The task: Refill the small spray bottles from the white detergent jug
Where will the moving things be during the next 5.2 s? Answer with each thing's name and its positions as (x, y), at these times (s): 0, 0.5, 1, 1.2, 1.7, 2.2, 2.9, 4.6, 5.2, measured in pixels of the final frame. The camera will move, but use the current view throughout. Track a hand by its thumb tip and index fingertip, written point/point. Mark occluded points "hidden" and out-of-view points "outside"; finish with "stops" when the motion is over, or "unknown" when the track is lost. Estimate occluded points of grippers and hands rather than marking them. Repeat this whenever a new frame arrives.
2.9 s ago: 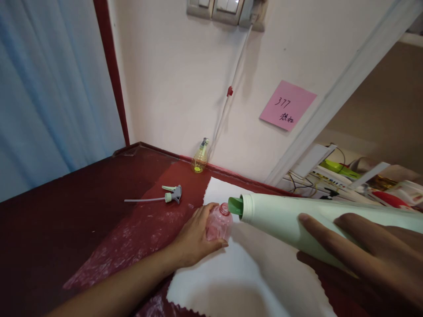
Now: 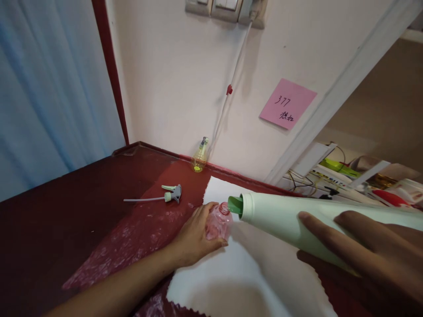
white detergent jug: hidden (306, 232) (343, 236) (325, 212) (276, 195) (271, 192) (280, 198) stops
grey trigger spray head with tube: (171, 195) (171, 195) (171, 195) (171, 195) (171, 195) (171, 195) (171, 195) hidden (231, 168)
left hand: (223, 242)/(218, 206) (221, 242)/(217, 206) (219, 233)/(214, 202) (218, 232)/(214, 201) (218, 225)/(208, 198) unknown

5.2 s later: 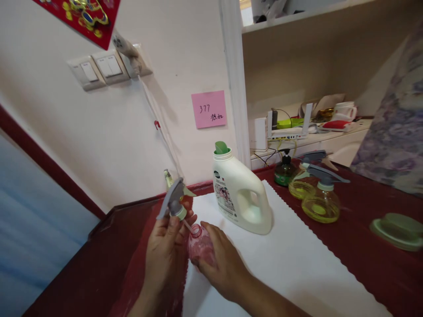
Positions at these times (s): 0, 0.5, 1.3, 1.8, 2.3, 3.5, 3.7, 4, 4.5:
pink translucent spray bottle: (200, 246) (203, 247) (204, 249) (204, 253) (204, 255) stops
grey trigger spray head with tube: (175, 201) (188, 217) (194, 219) (193, 220) (190, 223) stops
left hand: (176, 212)/(176, 207) (191, 228)/(189, 215) (196, 231)/(197, 221) (196, 232)/(197, 221) (196, 231)/(197, 220) (201, 234)/(195, 224) (198, 233)/(198, 223) (199, 234)/(197, 223) (195, 232)/(200, 226)
right hand: (200, 260)/(200, 225) (200, 261)/(201, 224) (202, 258)/(199, 224) (212, 229)/(204, 211) (197, 221)/(179, 219) (198, 225)/(183, 218) stops

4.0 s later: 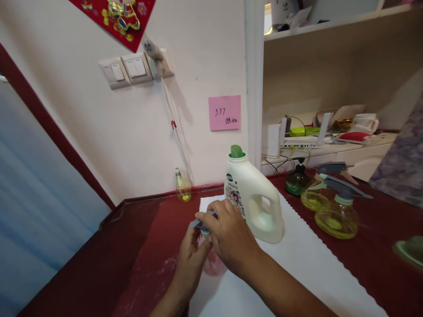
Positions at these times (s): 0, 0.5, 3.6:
pink translucent spray bottle: (213, 257) (212, 256) (314, 261)
grey trigger spray head with tube: (204, 222) (203, 222) (329, 224)
right hand: (211, 225)/(196, 216) (211, 224)/(197, 216) (308, 278)/(311, 237)

